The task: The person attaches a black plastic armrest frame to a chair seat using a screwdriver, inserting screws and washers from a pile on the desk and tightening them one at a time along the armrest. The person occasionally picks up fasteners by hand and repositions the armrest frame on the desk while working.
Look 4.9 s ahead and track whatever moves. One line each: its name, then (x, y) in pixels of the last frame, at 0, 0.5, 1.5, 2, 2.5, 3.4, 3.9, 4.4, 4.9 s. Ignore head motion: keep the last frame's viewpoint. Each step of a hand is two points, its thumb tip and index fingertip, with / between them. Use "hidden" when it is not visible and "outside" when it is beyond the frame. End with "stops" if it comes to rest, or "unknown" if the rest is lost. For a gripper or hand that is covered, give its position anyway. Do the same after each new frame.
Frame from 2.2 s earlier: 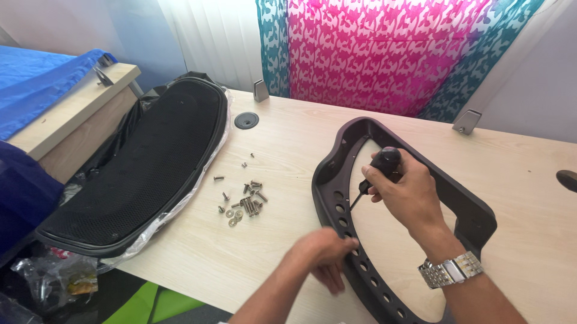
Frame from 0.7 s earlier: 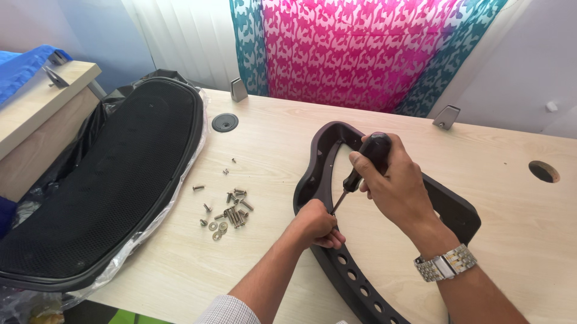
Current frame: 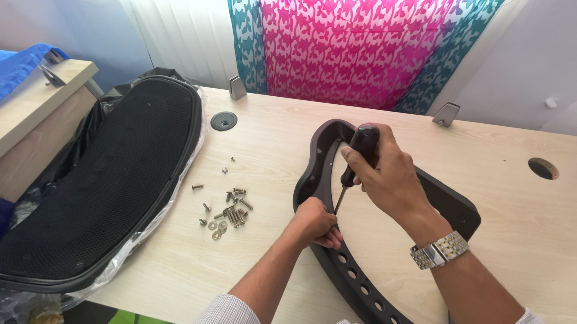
black-handled screwdriver: (353, 167) (349, 165) (328, 161) (340, 161) (339, 163) (344, 165) stops
right hand: (344, 150)/(360, 140) (340, 147)/(355, 138) (318, 150)/(316, 114) (339, 131)/(335, 112) (336, 131)/(331, 116) (349, 133)/(340, 128) (350, 129)/(342, 115) (340, 129)/(336, 121) (333, 133)/(345, 120)

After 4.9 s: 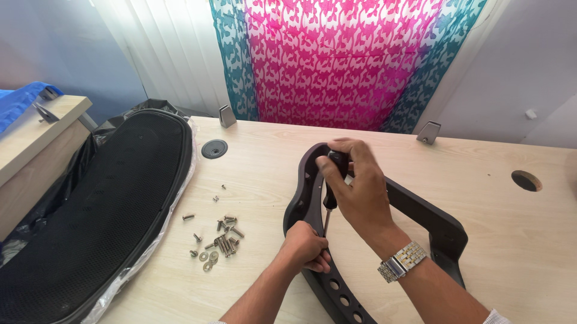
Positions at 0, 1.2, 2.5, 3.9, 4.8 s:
black-handled screwdriver: (331, 191) (324, 193) (325, 194) (318, 194) (319, 196)
right hand: (319, 158)/(330, 145) (320, 158)/(314, 146) (325, 161)/(318, 154) (306, 163)/(301, 160) (296, 167)/(304, 160)

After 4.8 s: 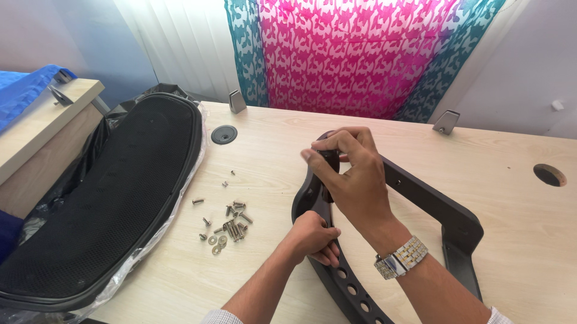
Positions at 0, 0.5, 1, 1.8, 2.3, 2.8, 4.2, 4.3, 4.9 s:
right hand: (306, 154)/(315, 147) (317, 153)/(325, 147) (330, 147)/(329, 142) (337, 148)/(333, 143) (324, 152)/(325, 143) (330, 152)/(325, 140) (319, 154)/(328, 145) (322, 156)/(327, 145) (313, 157)/(324, 146)

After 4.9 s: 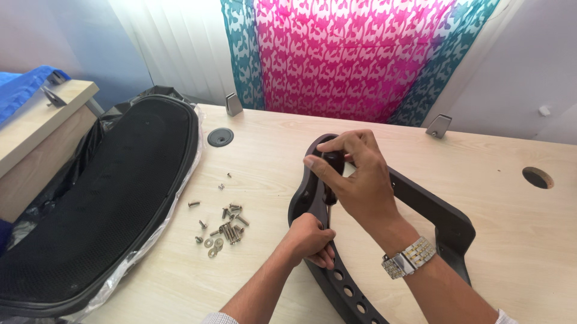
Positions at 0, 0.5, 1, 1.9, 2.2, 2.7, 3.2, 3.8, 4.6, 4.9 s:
black-handled screwdriver: (331, 187) (326, 184) (327, 186) (327, 188) (328, 187) (328, 187) (329, 186) (343, 182) (333, 185) (343, 181)
right hand: (309, 159)/(320, 148) (317, 153)/(317, 145) (321, 154)/(318, 150) (315, 158)/(316, 149) (308, 156)/(320, 146) (317, 158)/(318, 150) (330, 157)/(320, 144) (347, 159)/(343, 140) (324, 167)/(332, 137) (349, 158)/(346, 130)

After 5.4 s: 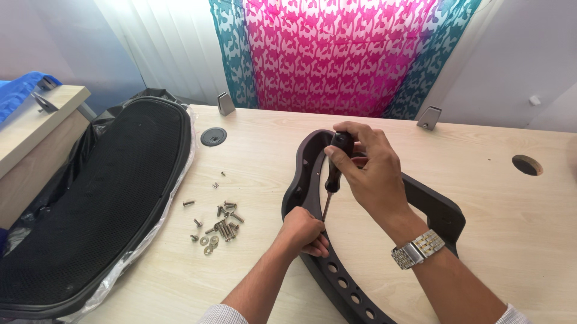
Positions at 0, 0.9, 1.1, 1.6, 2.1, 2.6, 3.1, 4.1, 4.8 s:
black-handled screwdriver: (334, 176) (333, 178) (335, 176) (332, 178) (333, 179) (331, 180) (333, 180) (332, 179) (355, 181)
right hand: (331, 149)/(337, 128) (328, 153)/(335, 131) (342, 150)/(342, 126) (327, 153)/(333, 133) (335, 149)/(329, 132) (325, 151)/(326, 135) (337, 150)/(333, 133) (331, 151)/(330, 131) (363, 157)/(370, 137)

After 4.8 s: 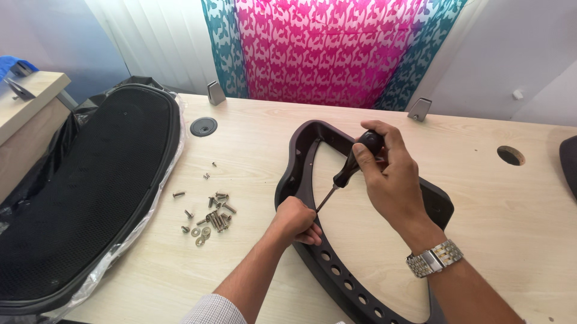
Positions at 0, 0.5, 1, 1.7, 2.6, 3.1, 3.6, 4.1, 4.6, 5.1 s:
black-handled screwdriver: (348, 171) (363, 162) (376, 161) (378, 156) (357, 203) (347, 206) (265, 183) stops
black plastic armrest frame: (321, 247) (320, 247) (319, 246) (315, 231) (315, 231) (315, 231) (315, 231) (308, 226) stops
left hand: (309, 215)/(315, 225) (308, 218)/(315, 226) (313, 217)/(301, 200) (305, 210)/(310, 208) (301, 206)/(307, 206) (254, 200)/(255, 199) (209, 187)/(208, 185) (222, 187)/(222, 182) (220, 187)/(219, 187) (221, 184)/(221, 181)
right hand: (356, 147)/(363, 127) (371, 139)/(378, 121) (392, 133)/(396, 116) (402, 134)/(413, 121) (360, 220)/(379, 209) (356, 219)/(378, 209) (325, 170)/(341, 159) (315, 182)/(327, 179) (307, 194)/(317, 189) (310, 193)/(322, 188)

